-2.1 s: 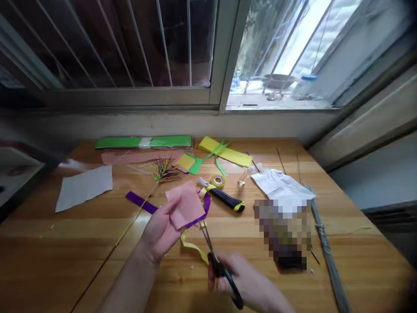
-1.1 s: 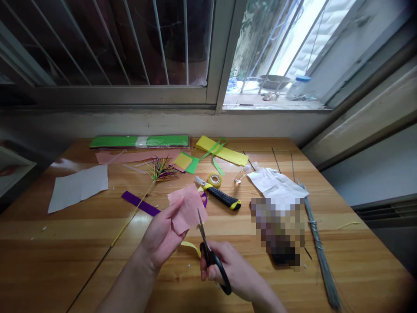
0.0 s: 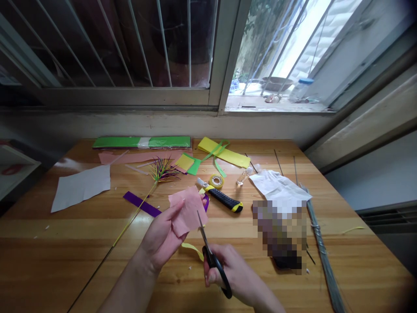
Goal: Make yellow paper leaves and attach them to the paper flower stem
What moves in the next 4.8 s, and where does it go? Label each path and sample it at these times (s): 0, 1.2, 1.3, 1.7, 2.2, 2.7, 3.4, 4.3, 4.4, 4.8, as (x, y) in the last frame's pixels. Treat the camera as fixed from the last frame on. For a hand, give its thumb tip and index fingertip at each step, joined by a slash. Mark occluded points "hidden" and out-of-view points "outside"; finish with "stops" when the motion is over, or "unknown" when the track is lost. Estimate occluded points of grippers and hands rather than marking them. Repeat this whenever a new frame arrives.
black-handled scissors: (209, 255) (207, 250) (206, 250) (206, 250) (209, 250) (236, 234) (231, 222) (231, 220) (230, 219) (207, 240)
pink paper square: (188, 210) (185, 209) (185, 209) (184, 209) (175, 202) (172, 200) (176, 198) stops
long yellow paper strip: (186, 245) (186, 245) (186, 245) (186, 245) (186, 245) (186, 245) (186, 245) (186, 245) (186, 245) (187, 229)
left hand: (187, 201)/(198, 195) (185, 201)/(193, 194) (184, 201)/(194, 193) (183, 200)/(191, 192) (172, 195)/(181, 186) (169, 194)/(178, 187) (174, 188)/(166, 175) (208, 173)/(206, 169) (206, 187)/(201, 182) (199, 195)/(194, 197)
right hand: (201, 277)/(206, 277) (198, 272)/(205, 270) (197, 272)/(206, 269) (196, 273)/(205, 268) (202, 276)/(208, 268) (230, 241)/(221, 251) (223, 219)/(220, 233) (223, 218)/(219, 228) (220, 219)/(219, 228) (206, 252)/(207, 240)

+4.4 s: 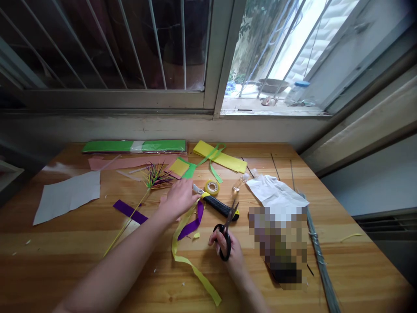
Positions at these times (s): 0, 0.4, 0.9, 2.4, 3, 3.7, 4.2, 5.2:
black-handled scissors: (225, 230) (202, 253) (217, 245) (215, 252) (233, 254) (212, 250) stops
long yellow paper strip: (175, 251) (179, 244) (194, 237) (189, 233) (189, 229) (184, 223) (182, 219) (186, 223)
left hand: (201, 194)/(196, 189) (193, 203)/(189, 205) (193, 173)/(186, 176) (191, 221)/(193, 218) (198, 225)/(193, 207) (187, 213)/(189, 206) (188, 213)/(189, 207) (190, 232)/(187, 208)
right hand: (215, 230)/(214, 240) (200, 265)/(202, 253) (197, 266)/(209, 248) (193, 268)/(206, 256) (215, 256)/(220, 261) (190, 265)/(202, 260) (198, 260)/(198, 257) (215, 256)/(215, 270)

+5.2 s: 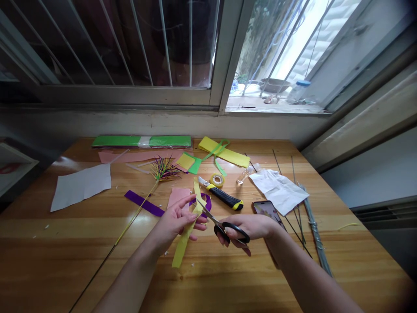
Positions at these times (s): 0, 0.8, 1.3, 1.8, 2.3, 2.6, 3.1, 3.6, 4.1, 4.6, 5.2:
long yellow paper strip: (197, 207) (200, 209) (201, 206) (203, 203) (201, 199) (198, 213) stops
short yellow paper leaf piece: hidden hidden hidden hidden (184, 239) (179, 236) (184, 218) (186, 213) (191, 211) (193, 215) (194, 206)
left hand: (201, 214)/(196, 196) (201, 219)/(198, 204) (203, 217)/(198, 208) (206, 216)/(201, 212) (204, 216)/(200, 213) (196, 213)/(193, 208) (185, 192)/(186, 192) (190, 186)/(190, 188) (191, 186)/(192, 184) (189, 179)/(192, 185) (194, 198)/(198, 192)
right hand: (226, 231)/(225, 247) (226, 230)/(229, 239) (225, 234)/(225, 241) (219, 239)/(221, 236) (214, 236)/(223, 236) (215, 228)/(224, 233) (228, 234)/(229, 229) (226, 238)/(226, 231) (194, 225)/(194, 221) (192, 227)/(199, 230) (200, 217)/(200, 218)

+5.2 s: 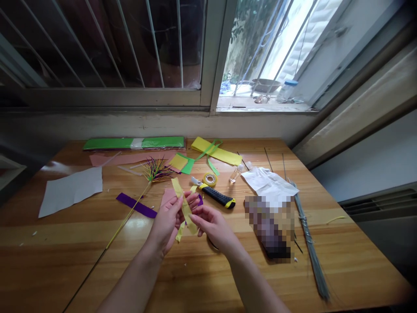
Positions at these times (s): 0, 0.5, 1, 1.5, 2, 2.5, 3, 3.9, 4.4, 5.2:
black-handled scissors: (211, 237) (209, 230) (221, 237) (208, 243) (190, 245) (187, 243) (187, 242) (191, 244) (194, 242) (204, 256)
short yellow paper leaf piece: (184, 206) (178, 200) (170, 198) (173, 196) (173, 199) (173, 199) (173, 199) (171, 199) (170, 198) (175, 197)
left hand: (184, 198)/(189, 192) (189, 207)/(182, 185) (171, 191)/(175, 183) (173, 189)/(182, 182) (169, 189)/(176, 181) (169, 189)/(177, 181) (169, 189)/(177, 180) (167, 189)/(175, 180) (165, 189)/(174, 180) (172, 188)/(181, 180)
right hand: (191, 216)/(191, 218) (219, 237)/(215, 229) (226, 247)/(225, 239) (209, 259)/(200, 255) (188, 258)/(183, 266) (188, 254)/(181, 263) (184, 253)/(183, 265) (184, 257)/(189, 263) (191, 253)/(191, 262) (203, 284)/(207, 284)

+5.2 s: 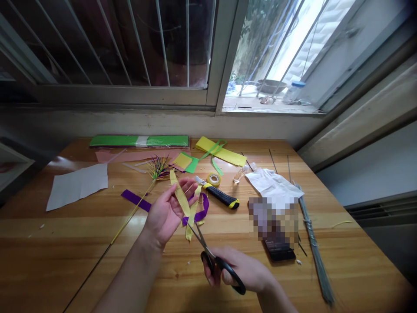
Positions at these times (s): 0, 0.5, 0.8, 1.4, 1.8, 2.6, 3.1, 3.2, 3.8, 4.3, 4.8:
black-handled scissors: (210, 255) (208, 247) (208, 245) (209, 244) (209, 244) (208, 244) (209, 244) (209, 244) (211, 245) (210, 246) (224, 228)
left hand: (178, 186)/(188, 178) (182, 187)/(190, 181) (184, 189)/(193, 182) (185, 189)/(194, 183) (185, 189)/(194, 183) (182, 189)/(191, 183) (184, 189)/(193, 183) (184, 189)/(193, 183) (186, 190)/(195, 184) (185, 189)/(193, 184) (177, 188)/(185, 181)
right hand: (209, 282)/(212, 282) (208, 268)/(209, 271) (211, 262)/(210, 267) (215, 258)/(213, 266) (216, 257)/(214, 266) (205, 257)/(213, 263) (206, 255)/(216, 263) (206, 255)/(218, 263) (208, 257)/(216, 263) (208, 264)/(216, 264) (227, 237)/(231, 240)

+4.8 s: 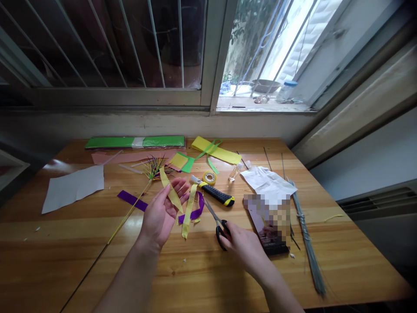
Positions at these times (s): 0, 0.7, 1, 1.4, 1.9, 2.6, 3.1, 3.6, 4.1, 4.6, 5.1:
black-handled scissors: (220, 225) (214, 217) (213, 217) (213, 218) (210, 219) (210, 219) (210, 219) (217, 215) (205, 200) (198, 203) (204, 213)
short yellow paper leaf piece: (171, 191) (178, 196) (185, 208) (187, 213) (184, 222) (188, 226) (189, 217) (183, 208) (178, 205) (179, 207) (183, 208)
left hand: (171, 186)/(179, 179) (181, 190)/(188, 183) (194, 207)/(195, 192) (189, 209)/(195, 199) (189, 215)/(192, 203) (191, 221)/(197, 218) (194, 195)/(194, 196) (189, 188)/(189, 189) (184, 184)/(183, 185) (190, 189)/(188, 194) (193, 189)/(191, 194)
right hand: (222, 233)/(226, 236) (220, 229)/(221, 219) (222, 224)/(220, 218) (223, 224)/(220, 218) (212, 225)/(211, 222) (191, 205)/(194, 214) (230, 227)/(223, 216) (229, 223)/(226, 222) (213, 219)/(203, 206) (194, 214)/(195, 203) (198, 221)/(202, 219)

